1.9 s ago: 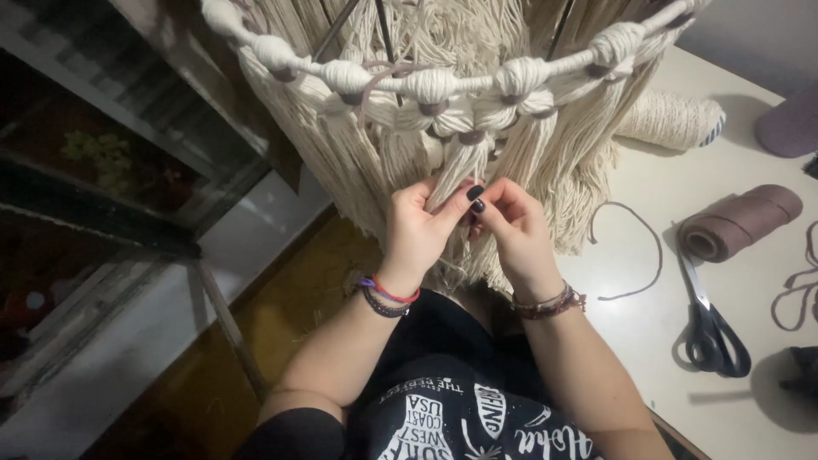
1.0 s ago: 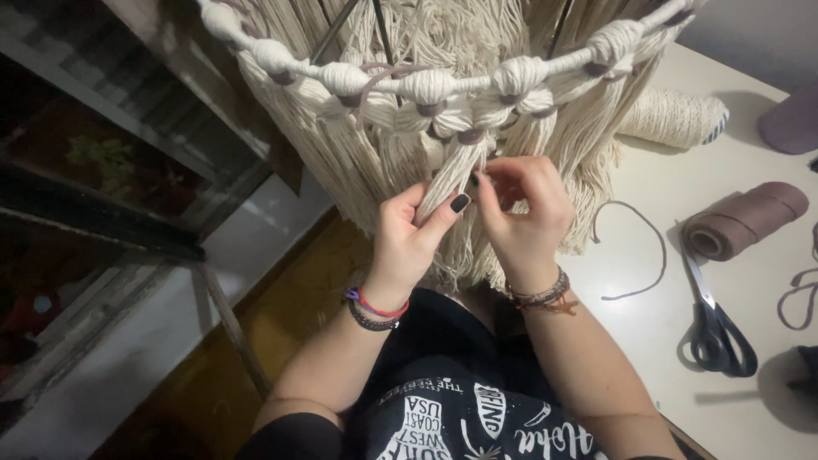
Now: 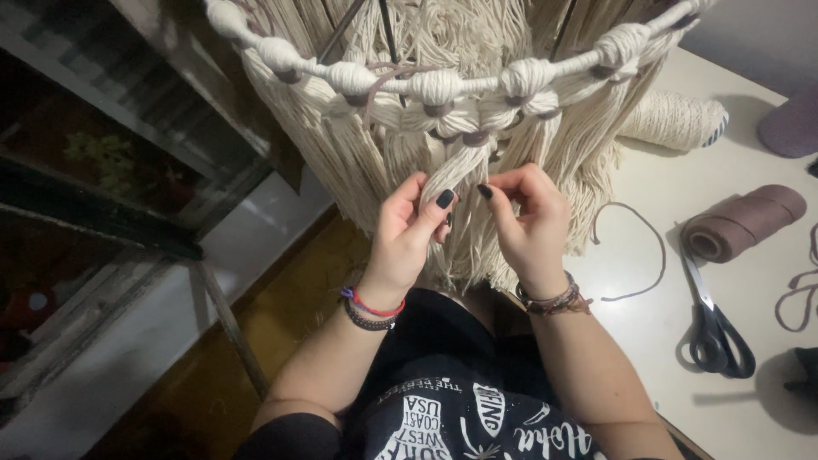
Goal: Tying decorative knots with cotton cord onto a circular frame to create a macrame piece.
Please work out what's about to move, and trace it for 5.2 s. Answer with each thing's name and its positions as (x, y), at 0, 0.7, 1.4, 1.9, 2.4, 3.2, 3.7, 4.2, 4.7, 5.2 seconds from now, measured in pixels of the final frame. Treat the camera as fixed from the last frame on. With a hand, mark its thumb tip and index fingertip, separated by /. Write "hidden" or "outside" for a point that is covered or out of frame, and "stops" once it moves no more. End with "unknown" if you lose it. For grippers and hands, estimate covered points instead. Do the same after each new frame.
left hand: (449, 191)/(449, 199) (453, 196)/(453, 203) (478, 192)/(473, 187) (489, 190)/(482, 186) (478, 179)/(473, 187) (453, 199)/(450, 203) (448, 193)/(443, 198) (470, 183)/(459, 176) (486, 193)/(475, 203) (467, 191)/(460, 197)
right hand: (483, 182)/(488, 182) (486, 177)/(489, 175) (482, 199)/(483, 197) (485, 206)/(491, 202) (501, 190)/(505, 192) (477, 193)/(486, 186) (461, 170)/(477, 170) (494, 196)/(496, 187) (485, 207)/(490, 205) (479, 196)/(480, 199)

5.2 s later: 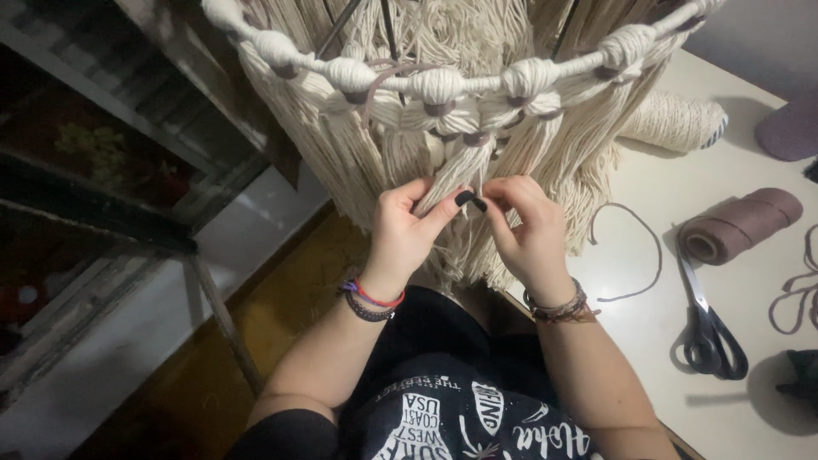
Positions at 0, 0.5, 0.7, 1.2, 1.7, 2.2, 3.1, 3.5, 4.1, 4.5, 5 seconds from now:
left hand: (467, 192)/(460, 198) (487, 204)/(480, 203) (475, 219)/(466, 214) (469, 202)/(461, 208) (468, 203)/(461, 204) (454, 202)/(454, 194) (447, 203)/(443, 209) (447, 185)/(457, 206) (460, 171)/(479, 187) (449, 177)/(464, 190) (473, 206)/(469, 207)
right hand: (479, 197)/(480, 199) (483, 197)/(480, 193) (469, 201)/(475, 200) (478, 195)/(482, 196) (489, 204)/(488, 200) (464, 282)/(465, 267) (469, 183)/(484, 180) (509, 180)/(510, 183) (501, 177)/(491, 188) (485, 180)/(490, 197) (481, 237)/(473, 239)

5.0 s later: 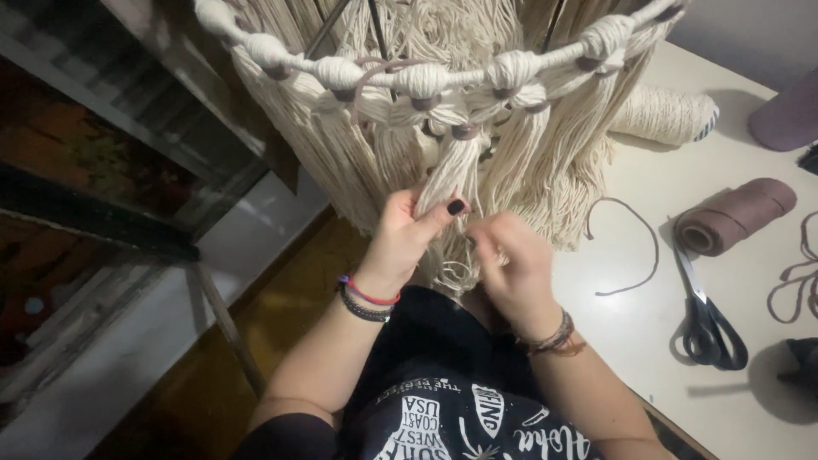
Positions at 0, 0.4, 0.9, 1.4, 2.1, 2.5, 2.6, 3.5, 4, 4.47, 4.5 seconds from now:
left hand: (464, 199)/(461, 201) (439, 188)/(445, 195) (434, 183)/(440, 193) (432, 181)/(441, 194) (460, 181)/(459, 175) (470, 187)/(462, 191) (469, 185)/(461, 193) (472, 187)/(463, 206) (465, 176)/(456, 197) (463, 191)/(461, 192) (458, 187)/(459, 185)
right hand: (473, 231)/(466, 233) (478, 169)/(481, 168) (455, 172)/(467, 167) (454, 168)/(472, 160) (472, 186)/(466, 187) (471, 195)/(465, 193) (468, 201)/(462, 199) (472, 224)/(460, 231) (477, 191)/(461, 233) (493, 205)/(487, 207) (497, 199)/(497, 196)

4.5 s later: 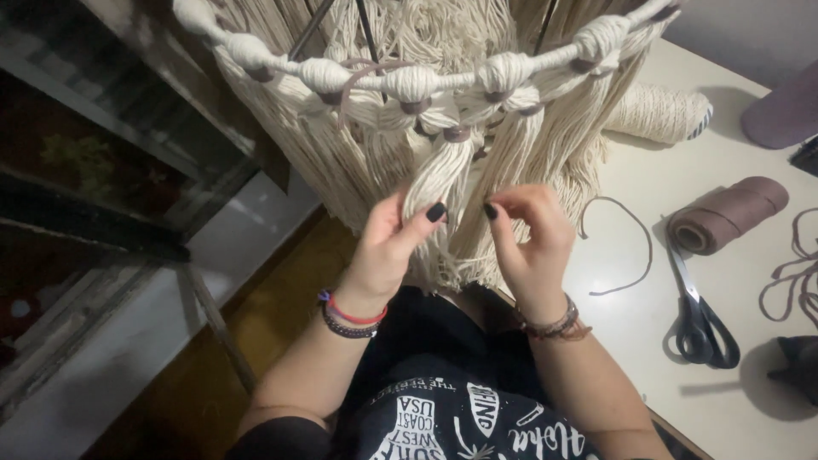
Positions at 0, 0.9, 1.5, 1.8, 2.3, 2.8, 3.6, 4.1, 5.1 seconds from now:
left hand: (451, 193)/(452, 191) (452, 195)/(441, 181) (451, 183)/(445, 176) (465, 196)/(457, 202) (426, 185)/(427, 196) (445, 187)/(434, 167) (463, 186)/(447, 191) (450, 195)/(441, 188) (453, 196)/(442, 200)
right hand: (492, 202)/(492, 199) (499, 175)/(501, 166) (471, 166)/(480, 185) (448, 243)/(447, 238) (439, 177)/(458, 164) (460, 189)/(477, 191) (476, 188)/(479, 192) (464, 191)/(468, 196) (456, 186)/(462, 187)

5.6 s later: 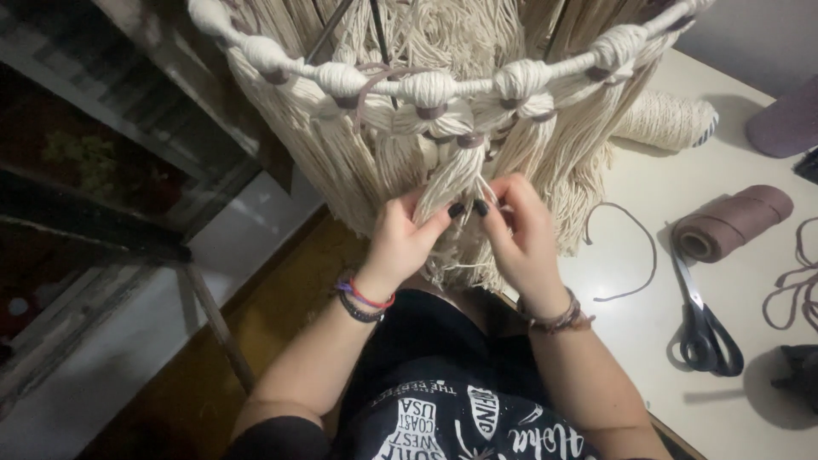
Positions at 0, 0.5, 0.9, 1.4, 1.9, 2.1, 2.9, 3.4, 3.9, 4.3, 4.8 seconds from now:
bundle of cream cotton cords: (451, 181) (428, 175) (429, 176) (436, 179) (440, 179) (439, 180) (445, 176) stops
left hand: (459, 203)/(451, 200) (414, 190)/(427, 196) (432, 198)/(431, 197) (442, 202)/(432, 208) (446, 202)/(440, 208) (461, 211)/(451, 195) (462, 189)/(455, 188) (459, 188)/(451, 187) (468, 189)/(464, 194) (455, 190)/(461, 197) (455, 185)/(457, 184)
right hand: (478, 201)/(479, 205) (483, 294)/(482, 277) (533, 270)/(535, 242) (483, 178)/(486, 180) (479, 182)/(486, 185) (494, 194)/(503, 195) (474, 186)/(472, 199) (474, 187)/(472, 200) (495, 201)/(499, 195) (489, 176)/(491, 179) (479, 171)/(480, 178)

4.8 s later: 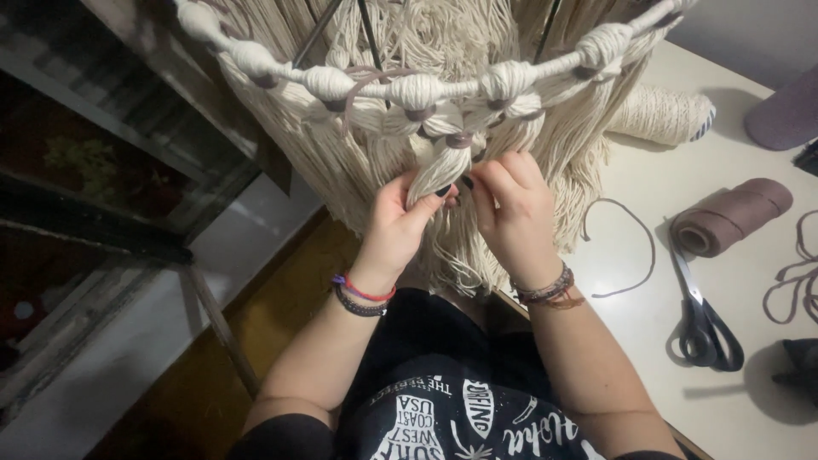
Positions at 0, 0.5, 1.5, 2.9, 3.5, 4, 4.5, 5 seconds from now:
left hand: (447, 185)/(450, 183) (452, 192)/(457, 196) (447, 192)/(453, 191) (447, 196)/(450, 206) (444, 194)/(452, 203) (443, 194)/(450, 201) (447, 194)/(456, 200) (460, 189)/(456, 207)
right hand: (472, 171)/(472, 177) (529, 200)/(517, 217) (472, 183)/(476, 189) (490, 174)/(500, 180) (452, 183)/(466, 170) (468, 177)/(485, 177) (501, 182)/(508, 176) (464, 158)/(461, 181)

